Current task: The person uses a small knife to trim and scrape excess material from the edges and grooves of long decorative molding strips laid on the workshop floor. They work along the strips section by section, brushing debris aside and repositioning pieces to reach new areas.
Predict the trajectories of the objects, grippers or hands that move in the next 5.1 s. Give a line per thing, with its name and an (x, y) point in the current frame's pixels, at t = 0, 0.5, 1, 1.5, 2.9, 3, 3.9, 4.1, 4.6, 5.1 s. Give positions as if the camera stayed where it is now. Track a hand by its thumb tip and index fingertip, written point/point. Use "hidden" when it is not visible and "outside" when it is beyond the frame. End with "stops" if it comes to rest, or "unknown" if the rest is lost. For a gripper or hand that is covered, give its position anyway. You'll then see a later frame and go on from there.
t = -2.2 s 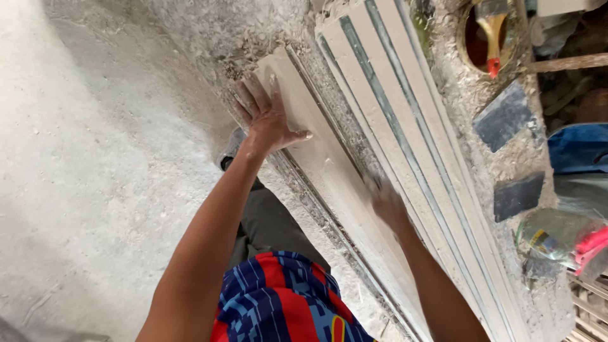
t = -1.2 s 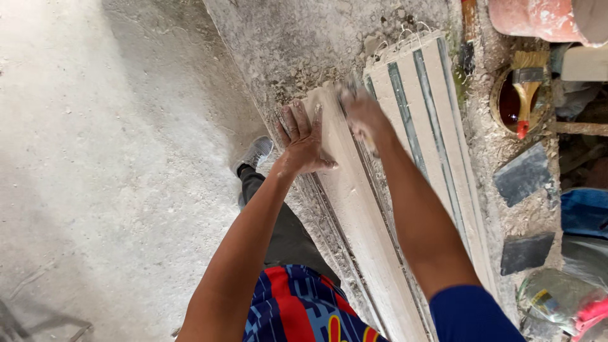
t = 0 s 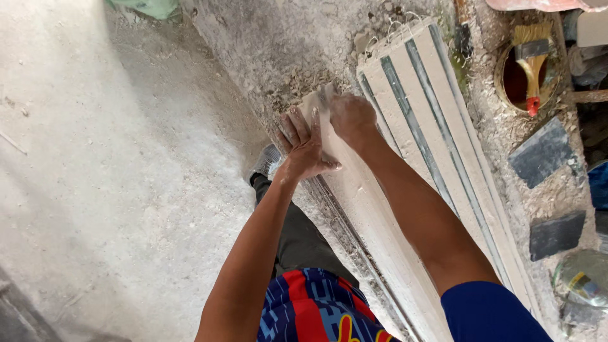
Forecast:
small metal scraper knife: (329, 100) (340, 104) (346, 110) (335, 100) (410, 200) (387, 154) (330, 62) (301, 69) outside outside
left hand: (343, 169)/(312, 109) (342, 170)/(313, 110) (346, 168)/(316, 110) (347, 169)/(319, 111) (346, 170)/(318, 114) (347, 171)/(318, 115) (318, 161)/(305, 120) (236, 105)/(227, 90) outside outside
right hand: (336, 108)/(332, 88) (346, 108)/(335, 90) (354, 115)/(342, 94) (343, 106)/(337, 92) (408, 207)/(409, 192) (381, 154)/(382, 141) (330, 79)/(333, 56) (291, 72)/(293, 56) outside outside

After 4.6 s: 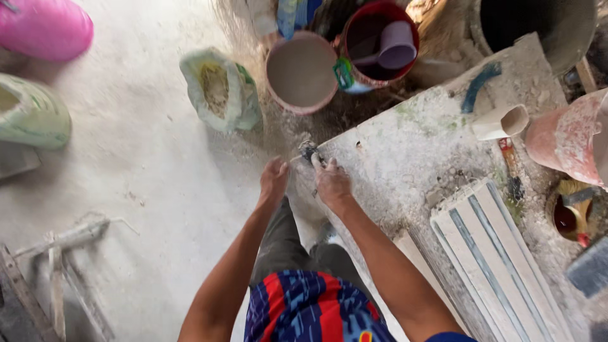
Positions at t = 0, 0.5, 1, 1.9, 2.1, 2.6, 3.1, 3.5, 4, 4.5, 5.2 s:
small metal scraper knife: (315, 159) (316, 158) (363, 141) (345, 241) (364, 299) (358, 324) outside outside outside outside outside
left hand: (289, 159)/(283, 153) (295, 133)/(302, 140) (296, 132)/(310, 141) (240, 142)/(230, 129) (236, 139)/(227, 126) (363, 220)/(369, 199) (366, 283)/(392, 270) (356, 257)/(369, 247) (366, 289)/(397, 280) (391, 330)/(430, 322) outside
right hand: (318, 175)/(313, 151) (319, 158)/(323, 171) (351, 156)/(358, 148) (336, 255)/(350, 245) (360, 304)/(362, 301) (353, 328)/(366, 317) outside outside/(370, 338) outside outside outside

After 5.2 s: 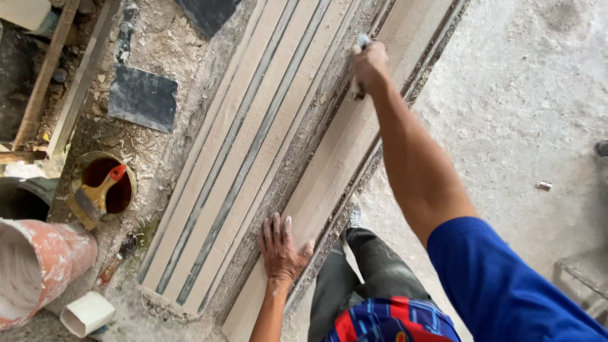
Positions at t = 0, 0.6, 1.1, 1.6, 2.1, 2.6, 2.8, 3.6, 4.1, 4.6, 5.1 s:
small metal scraper knife: (362, 53) (378, 20) outside outside (365, 42) (344, 90) (363, 63) outside outside outside outside
left hand: (310, 243)/(286, 215) (358, 158)/(332, 123) (368, 140)/(347, 109) (365, 135)/(345, 108) (352, 128)/(335, 115) (343, 123)/(331, 110) (342, 122)/(330, 110) (360, 53)/(341, 52) (373, 25)/(349, 27) (375, 30)/(351, 31) (378, 32)/(355, 32)
right hand: (349, 51)/(350, 60) (363, 8)/(367, 17) outside outside (354, 41)/(356, 39) (360, 86)/(338, 82) (384, 55)/(362, 55) outside outside outside outside

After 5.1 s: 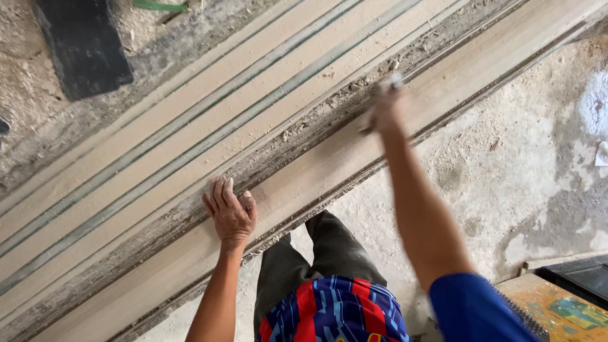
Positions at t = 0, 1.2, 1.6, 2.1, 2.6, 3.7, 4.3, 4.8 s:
small metal scraper knife: (387, 95) (494, 20) (435, 62) (422, 69) outside outside outside outside
left hand: (246, 193)/(229, 179) (241, 194)/(225, 182) (326, 140)/(308, 123) (330, 139)/(315, 121) (401, 102)/(382, 82) (422, 83)/(398, 63) (422, 82)/(399, 61) (425, 78)/(405, 57)
right hand: (377, 82)/(378, 88) (482, 12)/(478, 25) (431, 48)/(440, 52) (426, 52)/(434, 54) outside outside outside outside

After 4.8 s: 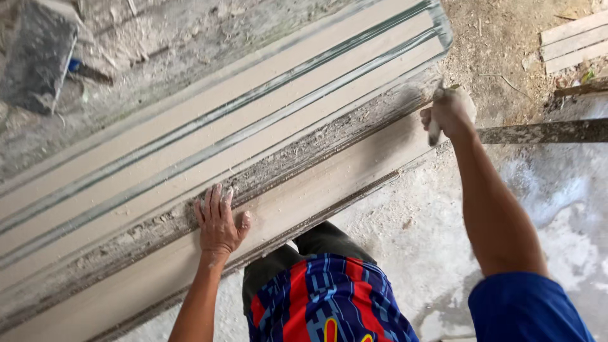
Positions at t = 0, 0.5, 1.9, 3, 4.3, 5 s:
small metal scraper knife: (438, 105) (398, 120) (368, 222) (373, 197) (401, 92) (437, 68)
left hand: (244, 213)/(229, 191) (243, 211)/(227, 191) (243, 211)/(230, 189) (251, 238)/(224, 204) (321, 190)/(272, 164) (331, 175)/(281, 161)
right hand: (429, 92)/(423, 97) (397, 109)/(403, 126) (368, 215)/(362, 214) (366, 196)/(363, 189) (412, 64)/(404, 65) (432, 56)/(431, 44)

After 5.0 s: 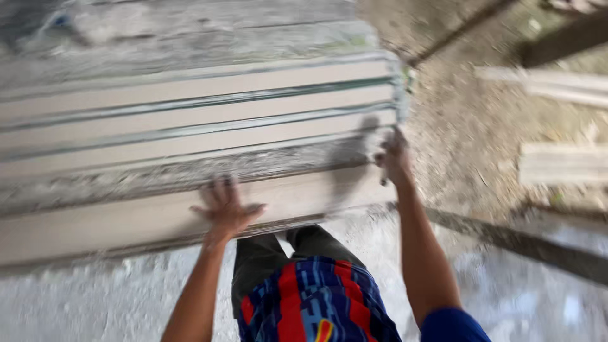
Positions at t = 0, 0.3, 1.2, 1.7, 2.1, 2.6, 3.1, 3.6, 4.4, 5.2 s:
small metal scraper knife: (392, 144) (328, 141) (265, 143) (228, 75) (307, 38) (319, 58) (272, 161) (220, 153) outside outside
left hand: (266, 205)/(229, 176) (255, 185)/(223, 163) (195, 330)/(201, 333) (183, 225)/(144, 232) (221, 199)/(167, 204) (208, 198)/(155, 194) (192, 278)/(184, 276) (158, 313)/(168, 316) outside outside
right hand: (389, 133)/(394, 123) (323, 143)/(323, 131) (276, 149)/(278, 144) (231, 79)/(238, 75) (308, 42)/(319, 42) (328, 64)/(320, 58) (283, 172)/(281, 166) (231, 166)/(231, 157) outside/(5, 263) outside

